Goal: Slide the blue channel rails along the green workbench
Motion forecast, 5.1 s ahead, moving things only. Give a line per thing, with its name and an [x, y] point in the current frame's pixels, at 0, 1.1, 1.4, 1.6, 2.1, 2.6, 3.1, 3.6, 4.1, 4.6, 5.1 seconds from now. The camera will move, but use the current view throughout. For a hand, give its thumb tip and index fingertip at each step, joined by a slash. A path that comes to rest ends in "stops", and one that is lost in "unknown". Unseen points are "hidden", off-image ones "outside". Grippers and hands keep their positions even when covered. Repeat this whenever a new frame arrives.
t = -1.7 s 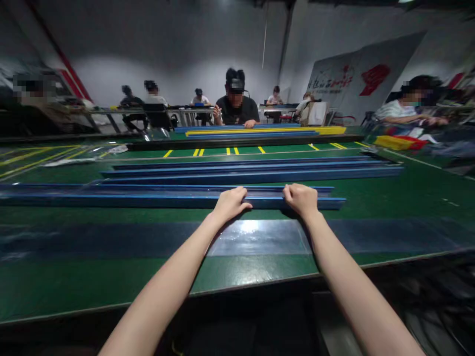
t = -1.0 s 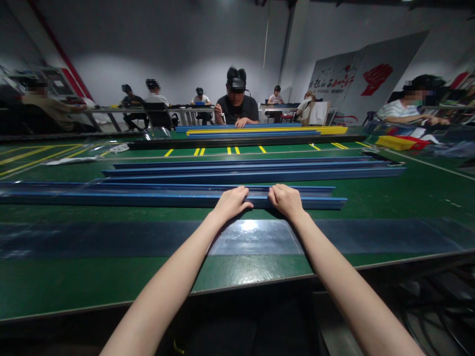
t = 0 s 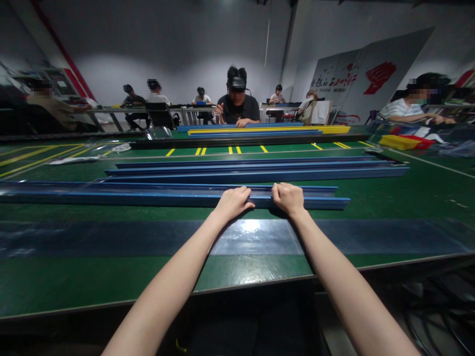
long blue channel rail: [152, 195] [168, 195] [169, 195] [170, 196] [187, 196] stops
right hand: [274, 185]/[276, 195] [287, 184]/[289, 195] [274, 187]/[276, 196] [274, 186]/[277, 195] [295, 186]/[296, 194] [286, 186]/[289, 195] [287, 184]/[288, 193] [287, 184]/[288, 193] [287, 185]/[287, 193] [287, 185]/[288, 193] [284, 186]/[286, 195]

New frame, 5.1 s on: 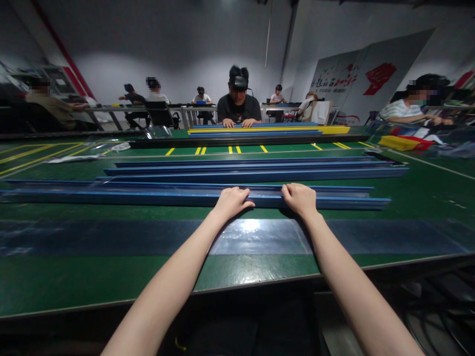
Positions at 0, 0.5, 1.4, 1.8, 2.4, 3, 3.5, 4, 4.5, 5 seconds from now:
right hand: [284, 186]/[286, 195] [270, 192]/[272, 198] [280, 186]/[284, 196] stops

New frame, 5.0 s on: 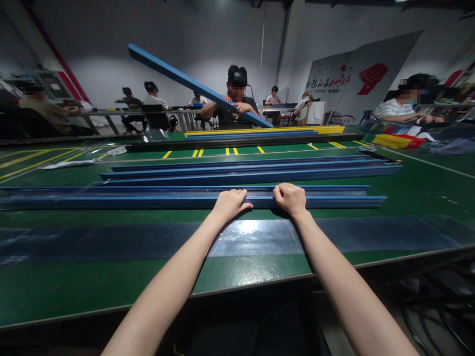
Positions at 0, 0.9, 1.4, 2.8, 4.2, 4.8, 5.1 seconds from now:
long blue channel rail: [183, 199] [205, 197] [206, 198] [220, 198] stops
right hand: [277, 187]/[279, 196] [295, 185]/[297, 195] [270, 188]/[273, 195] [288, 186]/[289, 194] [288, 186]/[289, 194] [267, 194]/[275, 198] [265, 200]/[270, 200]

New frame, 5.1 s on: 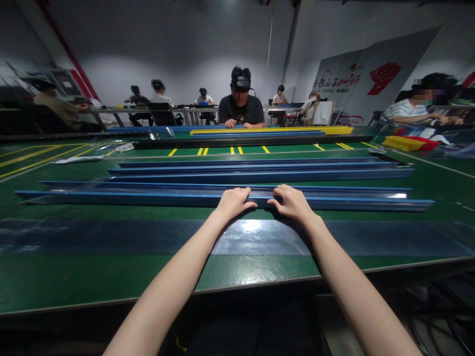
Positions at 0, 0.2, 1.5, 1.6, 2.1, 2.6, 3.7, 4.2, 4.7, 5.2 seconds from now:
long blue channel rail: [225, 196] [225, 196] [248, 196] [248, 196] [257, 196] [262, 196] stops
right hand: [270, 200]/[275, 200] [269, 200]/[275, 201] [267, 203]/[275, 202] [267, 202]/[275, 202] [278, 200]/[288, 203] [283, 200]/[292, 202] [283, 200]/[291, 201] [282, 200]/[291, 202] [274, 201]/[283, 201] [267, 199]/[274, 200]

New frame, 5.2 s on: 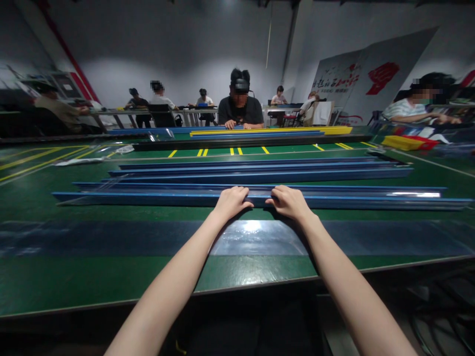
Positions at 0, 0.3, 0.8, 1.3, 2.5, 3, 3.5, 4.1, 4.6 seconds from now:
long blue channel rail: [261, 196] [271, 196] [279, 197] [277, 197] [298, 197] stops
right hand: [267, 200]/[274, 201] [279, 199]/[286, 202] [281, 200]/[288, 201] [267, 201]/[274, 201] [283, 199]/[290, 199] [274, 200]/[282, 202] stops

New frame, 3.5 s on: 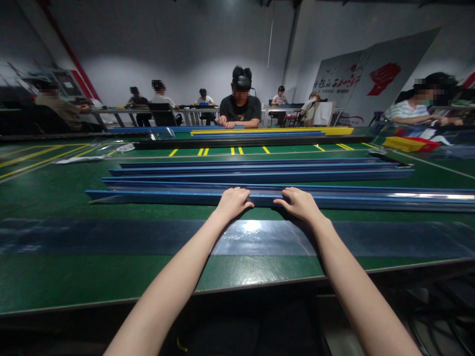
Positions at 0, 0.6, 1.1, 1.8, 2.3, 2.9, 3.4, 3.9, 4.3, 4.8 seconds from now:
long blue channel rail: [298, 197] [298, 197] [298, 196] [298, 197] [298, 197] [299, 196] [316, 197] [317, 198] [317, 198] [324, 197]
right hand: [275, 200]/[283, 202] [275, 200]/[283, 203] [275, 200]/[282, 202] [274, 200]/[282, 203] [273, 201]/[279, 199] [272, 199]/[278, 200] [287, 199]/[295, 201] [287, 199]/[294, 200] [268, 201]/[275, 199] [274, 199]/[282, 200]

